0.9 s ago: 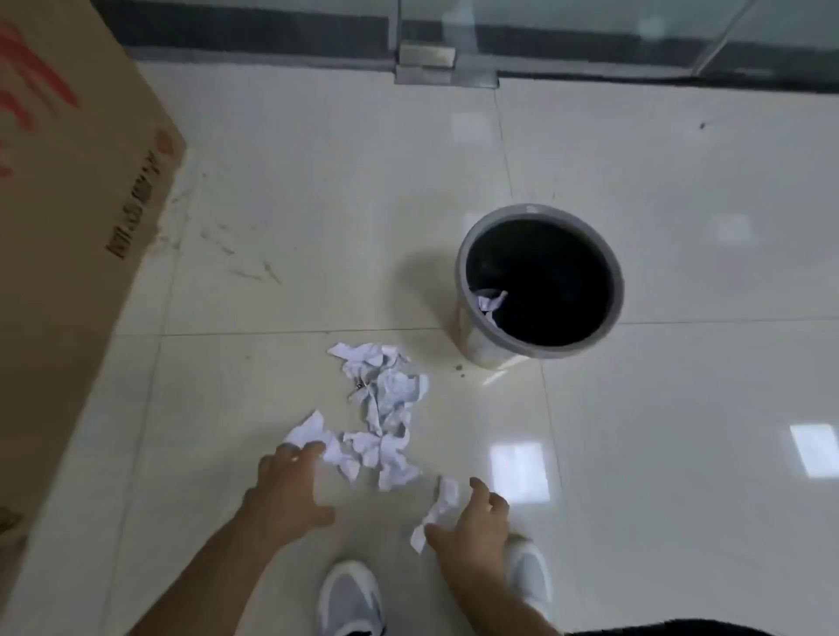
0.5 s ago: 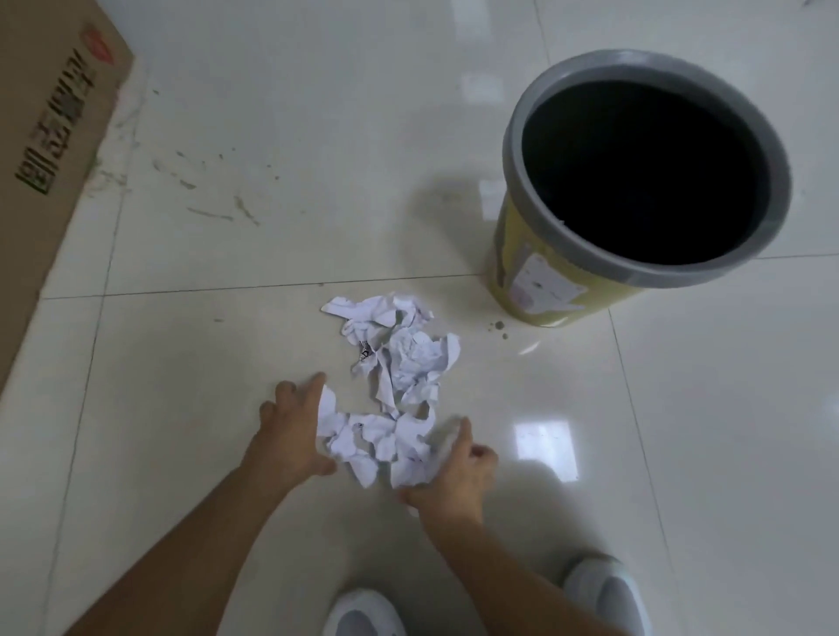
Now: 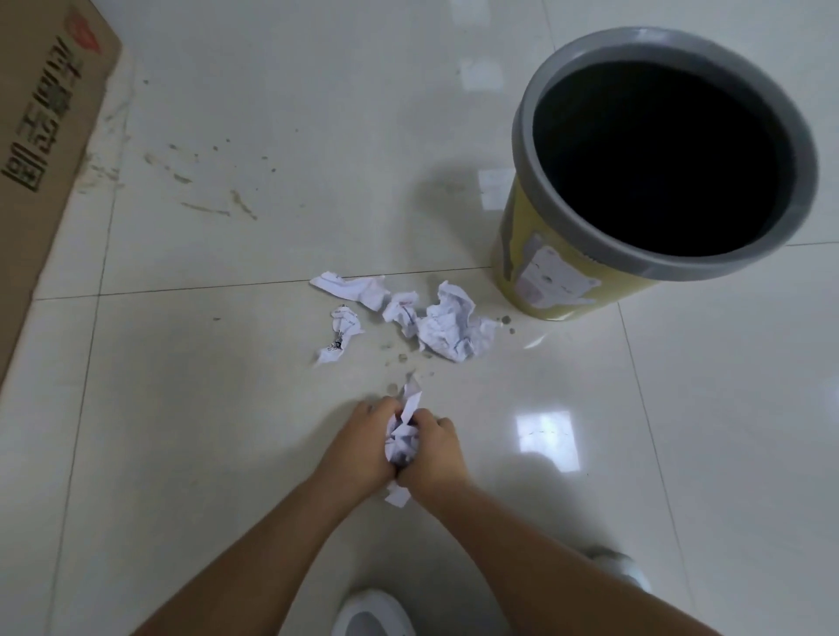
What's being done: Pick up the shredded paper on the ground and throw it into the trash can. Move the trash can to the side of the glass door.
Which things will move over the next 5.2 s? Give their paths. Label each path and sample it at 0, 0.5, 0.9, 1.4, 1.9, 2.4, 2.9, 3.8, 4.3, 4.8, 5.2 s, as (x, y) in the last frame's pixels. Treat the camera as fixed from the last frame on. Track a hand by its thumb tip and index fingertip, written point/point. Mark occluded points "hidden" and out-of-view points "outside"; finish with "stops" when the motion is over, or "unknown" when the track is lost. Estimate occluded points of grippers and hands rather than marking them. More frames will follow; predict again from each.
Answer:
bunch of white paper scraps: (401, 439) (385, 153) (689, 45) (690, 127) (583, 216) (583, 216) (583, 216) (583, 216) (583, 216) (583, 216) (568, 217)
bunch of crumpled white paper scraps: (413, 319) (413, 319) (413, 319) (413, 319) (413, 319) (404, 319) (403, 335) (732, 22) (720, 94) (641, 216) (643, 209)
left hand: (408, 448)/(399, 437) (399, 194)/(394, 121) (702, 93)/outside (667, 227)/(736, 42) (339, 287)/(316, 182) (334, 364)/(367, 285) (393, 342)/(392, 327) (707, 65)/outside (674, 150)/(705, 57) (568, 91)/(519, 34) (550, 146)/(549, 86)
right hand: (402, 465)/(405, 426) (412, 186)/(413, 143) (745, 73)/outside (713, 163)/(779, 37) (394, 216)/(406, 117) (424, 367)/(441, 285) (402, 357)/(398, 310) (707, 94)/outside (706, 177)/outside (802, 147)/outside (775, 223)/(794, 154)

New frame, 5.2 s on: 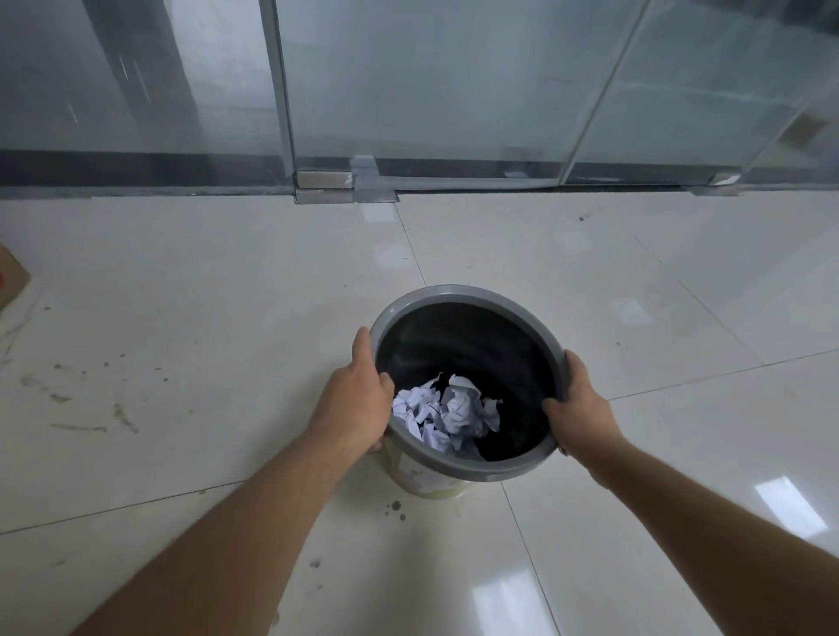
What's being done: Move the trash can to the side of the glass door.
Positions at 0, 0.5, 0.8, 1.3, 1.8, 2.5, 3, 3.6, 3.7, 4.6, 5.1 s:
bunch of white paper scraps: (419, 413) (352, 343) hidden hidden hidden hidden hidden hidden hidden hidden hidden
bunch of crumpled white paper scraps: (467, 408) (475, 271) hidden hidden hidden hidden hidden hidden hidden hidden hidden
yellow trash can with gray rim: (464, 391) (475, 197) hidden hidden hidden hidden hidden hidden hidden outside outside
left hand: (384, 371)/(378, 329) (226, 171)/(183, 80) unknown
right hand: (557, 412)/(555, 361) (658, 266)/(647, 176) unknown

